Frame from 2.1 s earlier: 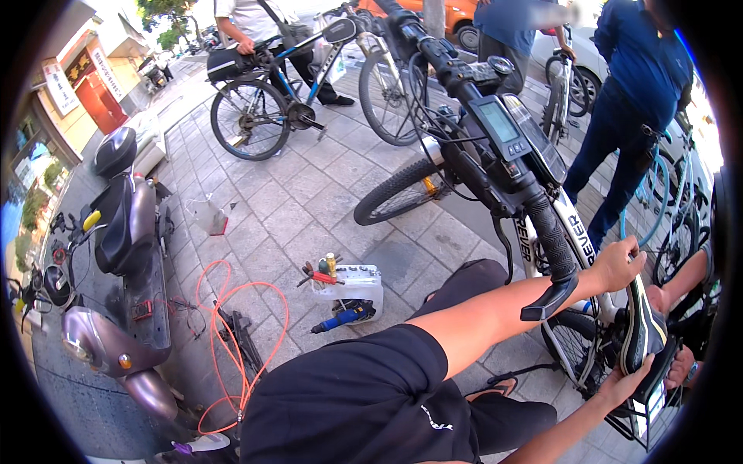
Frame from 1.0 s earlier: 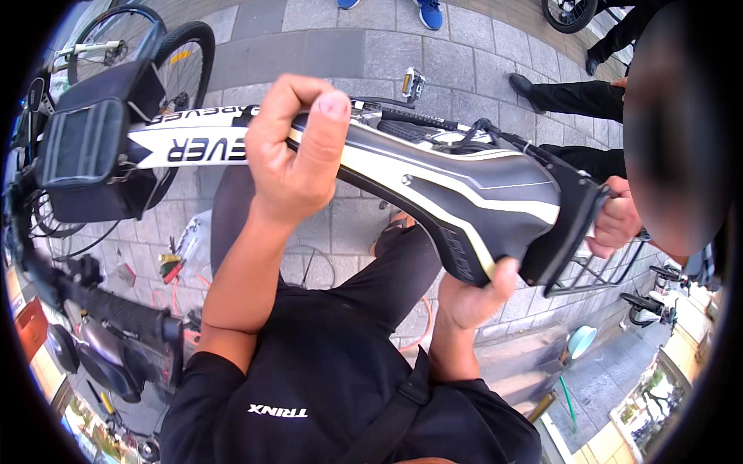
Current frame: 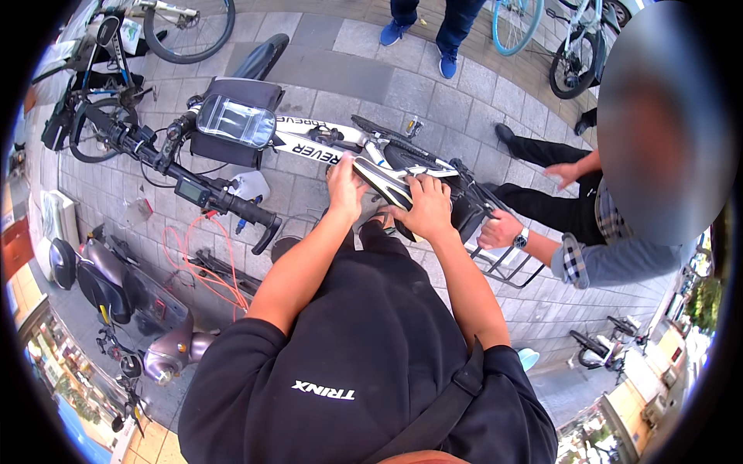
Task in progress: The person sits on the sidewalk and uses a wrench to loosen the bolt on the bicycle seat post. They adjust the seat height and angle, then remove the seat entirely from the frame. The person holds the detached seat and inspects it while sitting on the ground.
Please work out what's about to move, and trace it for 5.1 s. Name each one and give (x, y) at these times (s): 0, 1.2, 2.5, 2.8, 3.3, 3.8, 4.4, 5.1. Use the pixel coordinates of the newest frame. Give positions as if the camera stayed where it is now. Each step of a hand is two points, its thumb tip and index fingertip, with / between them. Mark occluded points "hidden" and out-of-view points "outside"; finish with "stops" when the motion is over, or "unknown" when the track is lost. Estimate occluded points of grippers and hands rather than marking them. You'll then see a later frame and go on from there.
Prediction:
black and white bicycle saddle with seat post: (389, 188) (393, 202) (388, 199) (391, 198) (397, 198) (399, 196) (401, 193) (411, 193)
left hand: (344, 157)/(354, 162) (331, 184)/(328, 181) (336, 186)/(329, 181) (344, 191)/(331, 185) (338, 145)/(358, 154) (361, 145)/(360, 160) (364, 144)/(367, 148) (389, 136)/(393, 145)
right hand: (395, 209)/(411, 178) (397, 218)/(412, 189) (396, 216)/(410, 186) (398, 217)/(412, 185) (415, 196)/(433, 188) (404, 206)/(424, 192) (405, 203)/(426, 194) (418, 201)/(433, 186)

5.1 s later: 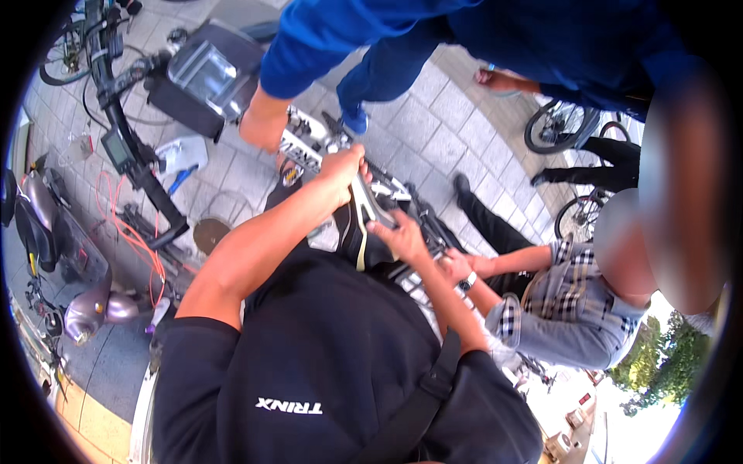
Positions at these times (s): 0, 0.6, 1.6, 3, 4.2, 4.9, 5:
black and white bicycle saddle with seat post: (365, 215) (360, 222) (372, 230) (377, 265) (367, 283) (389, 288) (390, 291)
left hand: (360, 148)/(361, 158) (313, 180)/(305, 190) (335, 169)/(333, 176) (339, 188)/(331, 202) (289, 235)/(278, 254) (322, 227)/(303, 251) (318, 219)/(299, 247)
right hand: (370, 227)/(388, 211) (371, 235)/(388, 209) (380, 247)/(396, 221) (392, 285)/(404, 255) (393, 304)/(403, 267) (435, 285)/(422, 275) (438, 285)/(422, 276)

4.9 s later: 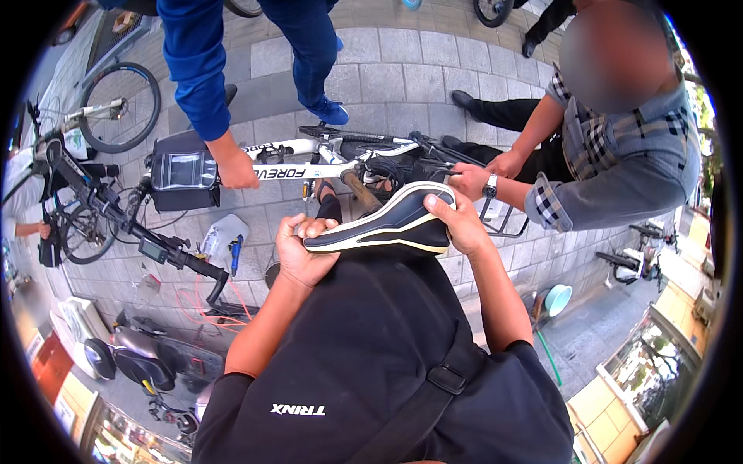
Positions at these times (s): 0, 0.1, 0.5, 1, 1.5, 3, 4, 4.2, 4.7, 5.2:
black and white bicycle saddle with seat post: (389, 225) (389, 227) (386, 223) (383, 229) (382, 227) (393, 241) (330, 286) (316, 291) (335, 297) (319, 302)
left hand: (301, 211)/(298, 237) (293, 207)/(293, 235) (280, 186)/(291, 216) (316, 130)/(305, 169) (321, 132)/(297, 161) (318, 156)/(294, 183) (244, 209)/(310, 221) (299, 240)/(330, 254) (334, 291)/(335, 273) (322, 297)/(321, 285)
right hand: (428, 197)/(422, 196) (431, 194)/(421, 197) (424, 195)/(409, 193) (432, 224)/(411, 216) (431, 223)/(414, 215) (443, 235)/(427, 229) (344, 330)/(369, 309) (320, 330)/(342, 316) (374, 343)/(393, 327) (387, 324)/(390, 317)

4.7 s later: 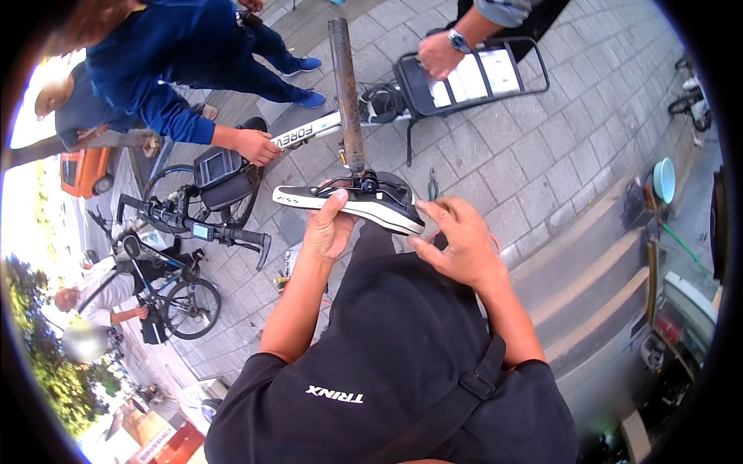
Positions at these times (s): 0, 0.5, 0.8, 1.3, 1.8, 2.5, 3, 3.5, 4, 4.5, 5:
black and white bicycle saddle with seat post: (354, 203) (378, 248) (376, 232) (384, 204) (406, 198) (409, 204) (400, 194) (410, 195) (410, 199) (413, 215) (403, 222)
dark cleaning rag: hidden hidden hidden hidden hidden hidden (445, 345) (445, 345) (446, 335) (456, 330) (445, 213)
small round metal stool: hidden (392, 260) (392, 260) (368, 268) hidden hidden hidden hidden hidden hidden hidden
left hand: (342, 191)/(344, 179) (376, 238)/(375, 230) (379, 221)/(376, 221) (389, 199)/(386, 199) (409, 201)/(402, 186) (411, 195)/(409, 190) (407, 190)/(402, 186) (424, 193)/(420, 182) (420, 195)/(415, 190) (418, 202)/(417, 202) (406, 209)/(407, 204)
right hand: (416, 237)/(423, 202) (465, 245)/(469, 238) (428, 251)/(431, 252) (377, 260)/(383, 252) (391, 277)/(393, 278) (416, 230)/(418, 230) (413, 231)/(414, 228) (449, 291)/(446, 278) (443, 335)/(447, 337) (462, 328)/(468, 322) (447, 217)/(451, 213)

